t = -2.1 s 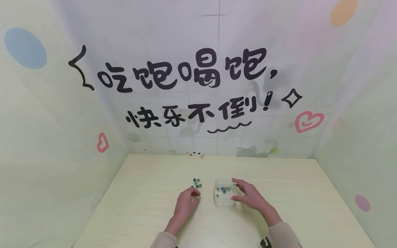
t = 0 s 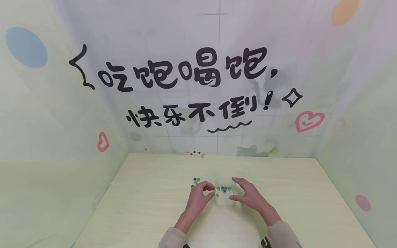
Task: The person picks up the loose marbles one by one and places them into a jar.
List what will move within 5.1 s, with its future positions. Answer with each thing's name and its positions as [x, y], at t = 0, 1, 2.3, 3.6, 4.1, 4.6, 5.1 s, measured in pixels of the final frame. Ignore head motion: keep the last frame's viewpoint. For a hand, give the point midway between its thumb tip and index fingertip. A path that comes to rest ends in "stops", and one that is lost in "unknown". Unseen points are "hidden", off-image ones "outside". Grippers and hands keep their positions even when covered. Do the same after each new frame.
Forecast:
left hand: [209, 190] [208, 190] [198, 189] [191, 189] stops

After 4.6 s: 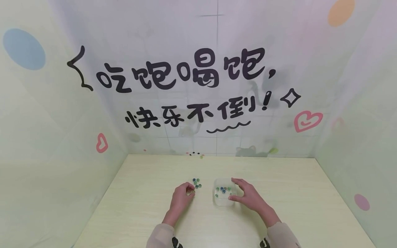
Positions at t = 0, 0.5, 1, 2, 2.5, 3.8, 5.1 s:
pale green glass marble: [194, 192] [194, 192] [194, 192] [195, 192] [196, 191] [202, 188] [209, 188]
left hand: [189, 191] [189, 193] [189, 193] [190, 193] [191, 192] [197, 187] [204, 187]

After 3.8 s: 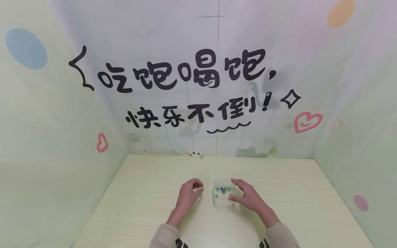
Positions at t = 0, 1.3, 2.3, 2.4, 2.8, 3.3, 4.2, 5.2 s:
pale green glass marble: [202, 188] [209, 188] [214, 188] [214, 189] [216, 189] hidden hidden hidden
left hand: [198, 187] [204, 187] [209, 188] [209, 188] [210, 188] [205, 187] [195, 184] [188, 187]

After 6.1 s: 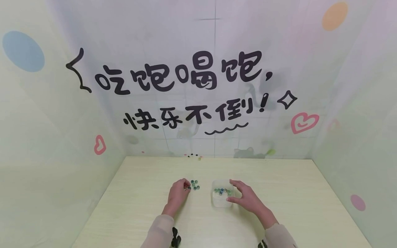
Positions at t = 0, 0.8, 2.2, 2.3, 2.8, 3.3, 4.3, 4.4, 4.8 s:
dark teal glass marble: [189, 188] [190, 188] [205, 188] [207, 188] [213, 189] hidden hidden hidden hidden
left hand: [185, 187] [186, 187] [200, 187] [202, 187] [207, 189] [208, 189] [194, 186] [193, 185] [189, 184]

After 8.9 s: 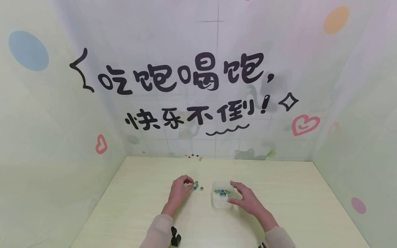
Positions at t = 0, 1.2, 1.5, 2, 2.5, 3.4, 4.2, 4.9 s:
dark blue glass marble: [194, 184] [203, 187] [205, 187] [210, 189] [213, 190] hidden hidden hidden
left hand: [188, 183] [198, 185] [200, 187] [204, 188] [208, 189] [200, 185] [195, 184] [192, 186]

